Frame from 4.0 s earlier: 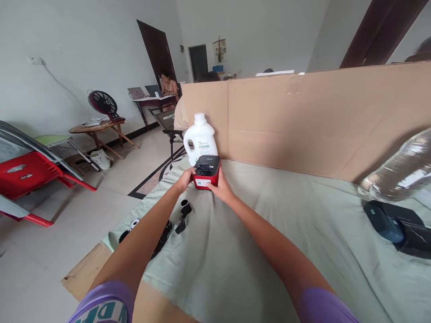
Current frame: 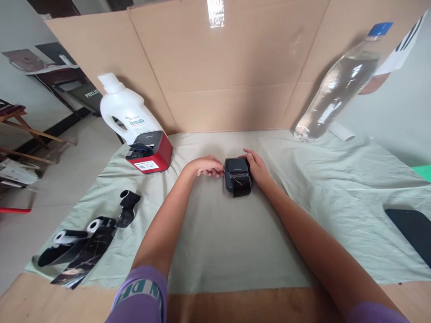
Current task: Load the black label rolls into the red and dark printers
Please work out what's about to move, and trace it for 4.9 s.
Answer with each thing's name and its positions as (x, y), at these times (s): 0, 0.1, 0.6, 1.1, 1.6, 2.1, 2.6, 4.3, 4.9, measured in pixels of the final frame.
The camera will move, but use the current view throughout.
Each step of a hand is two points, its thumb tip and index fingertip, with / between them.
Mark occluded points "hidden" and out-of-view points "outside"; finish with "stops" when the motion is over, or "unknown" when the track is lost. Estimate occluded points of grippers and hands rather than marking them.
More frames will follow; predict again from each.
small dark blue printer: (238, 176) (237, 176) (237, 175) (237, 175) (237, 175) (237, 175) (237, 176) (236, 166) (237, 176)
left hand: (224, 172)/(223, 172) (225, 173)/(223, 175) (223, 173)/(223, 176) (225, 173)/(224, 175) (225, 173)/(223, 174) (225, 174)/(223, 174) (225, 174)/(222, 174) (240, 194)/(238, 188) (229, 171)/(234, 158)

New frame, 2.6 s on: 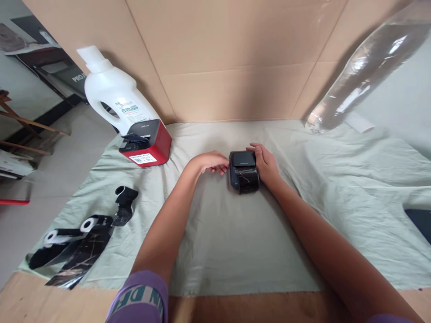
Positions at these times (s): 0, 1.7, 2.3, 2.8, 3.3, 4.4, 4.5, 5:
small dark blue printer: (244, 171) (242, 161) (245, 173) (244, 167) stops
black marbled label roll: hidden hidden hidden (244, 168) (245, 163) (162, 176) (162, 173) (167, 177)
left hand: (230, 169)/(227, 169) (252, 196)/(248, 188) (235, 166)/(241, 151) (231, 145)/(230, 153) (243, 165)/(246, 164) (172, 175)/(170, 172) (169, 174)/(169, 172) (174, 180)/(168, 171)
right hand: (257, 146)/(248, 145) (258, 145)/(248, 144) (259, 145)/(249, 144) (254, 147)/(252, 138) (257, 145)/(255, 137) (264, 143)/(259, 138) stops

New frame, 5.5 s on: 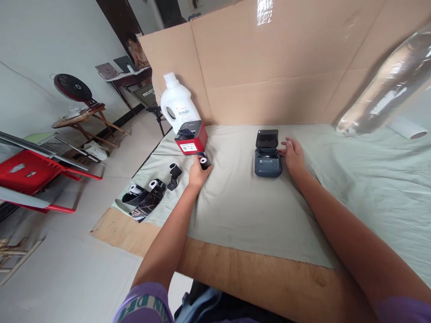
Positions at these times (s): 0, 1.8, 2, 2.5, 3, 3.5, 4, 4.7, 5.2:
black label roll with short crumpled tail: (174, 173) (174, 173) (174, 173) (174, 173) (174, 173) (174, 173) (181, 163) (267, 150) (267, 154)
black marbled label roll: (204, 162) (130, 200) (137, 181) (155, 180) (159, 184) (158, 185) (164, 190) stops
left hand: (211, 166)/(204, 158) (141, 201)/(127, 191) (147, 181)/(139, 175) (161, 181)/(157, 173) (167, 189)/(167, 181) (169, 192)/(157, 179) (184, 159)/(183, 153) (264, 149)/(257, 145) (262, 164)/(265, 158)
right hand: (287, 141)/(284, 138) (290, 143)/(284, 138) (290, 143)/(284, 139) (290, 142)/(282, 141) (290, 143)/(282, 142) (289, 143)/(282, 141) (287, 141)/(282, 142) (271, 149)/(265, 143) (271, 152)/(266, 148)

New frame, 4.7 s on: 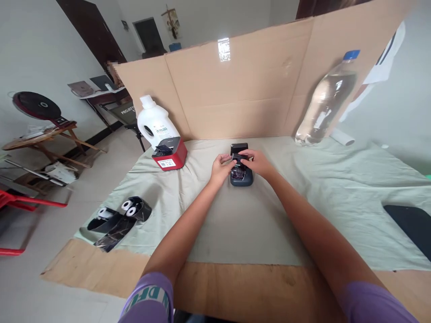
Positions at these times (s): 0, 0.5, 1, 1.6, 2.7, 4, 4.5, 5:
red label printer with black lid: (170, 154) (170, 154) (170, 154) (170, 154) (170, 154) (170, 154) (170, 153) (178, 148)
small dark blue printer: (241, 170) (239, 168) (241, 166) (241, 170) (241, 171) (315, 155) stops
left hand: (235, 161)/(230, 157) (235, 174)/(238, 169) (235, 176)/(239, 169) (234, 180)/(241, 178) (240, 180)/(233, 163) (294, 162)/(284, 139) (153, 154)/(150, 153) (167, 149)/(167, 146)
right hand: (241, 160)/(236, 155) (243, 162)/(238, 159) (242, 159)/(248, 145) (240, 164)/(239, 159) (241, 163)/(245, 157) (354, 137)/(338, 139) (191, 161)/(194, 148) (170, 153)/(187, 134)

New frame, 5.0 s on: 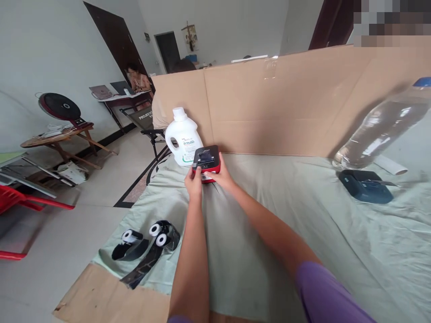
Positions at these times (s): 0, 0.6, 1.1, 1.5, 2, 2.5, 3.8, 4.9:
red label printer with black lid: (207, 164) (281, 197) (278, 201) stops
left hand: (197, 166)/(196, 162) (277, 215)/(265, 192) (276, 220)/(262, 198) (276, 221)/(262, 196) (277, 221)/(265, 200) (276, 221)/(267, 204) stops
right hand: (202, 172)/(218, 151) (289, 217)/(306, 185) (285, 221)/(302, 191) (285, 222)/(303, 192) (284, 222)/(303, 192) (285, 221)/(298, 196) (286, 222)/(300, 193) (288, 222)/(306, 191)

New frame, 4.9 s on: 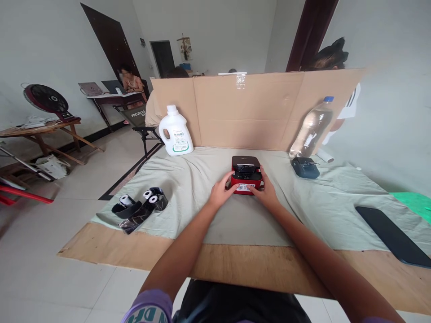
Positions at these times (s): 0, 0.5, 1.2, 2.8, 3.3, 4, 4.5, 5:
black marbled label roll: (158, 201) (158, 201) (158, 201) (158, 201) (156, 200) (218, 163) (246, 167) (245, 170)
small black label roll with narrow tail: hidden hidden (245, 169) (164, 179) (168, 179) stops
left hand: (237, 185)/(235, 172) (237, 185)/(234, 173) (237, 185)/(235, 172) (235, 184)/(235, 169) (237, 183)/(234, 169) (234, 186)/(234, 173) (239, 187)/(235, 171) (241, 188)/(245, 186)
right hand: (248, 186)/(261, 165) (259, 165)/(260, 154) (247, 159)/(245, 164) (166, 179)/(164, 175) (151, 207)/(154, 201) (221, 159)/(224, 156) (247, 165)/(243, 162) (248, 167)/(242, 164)

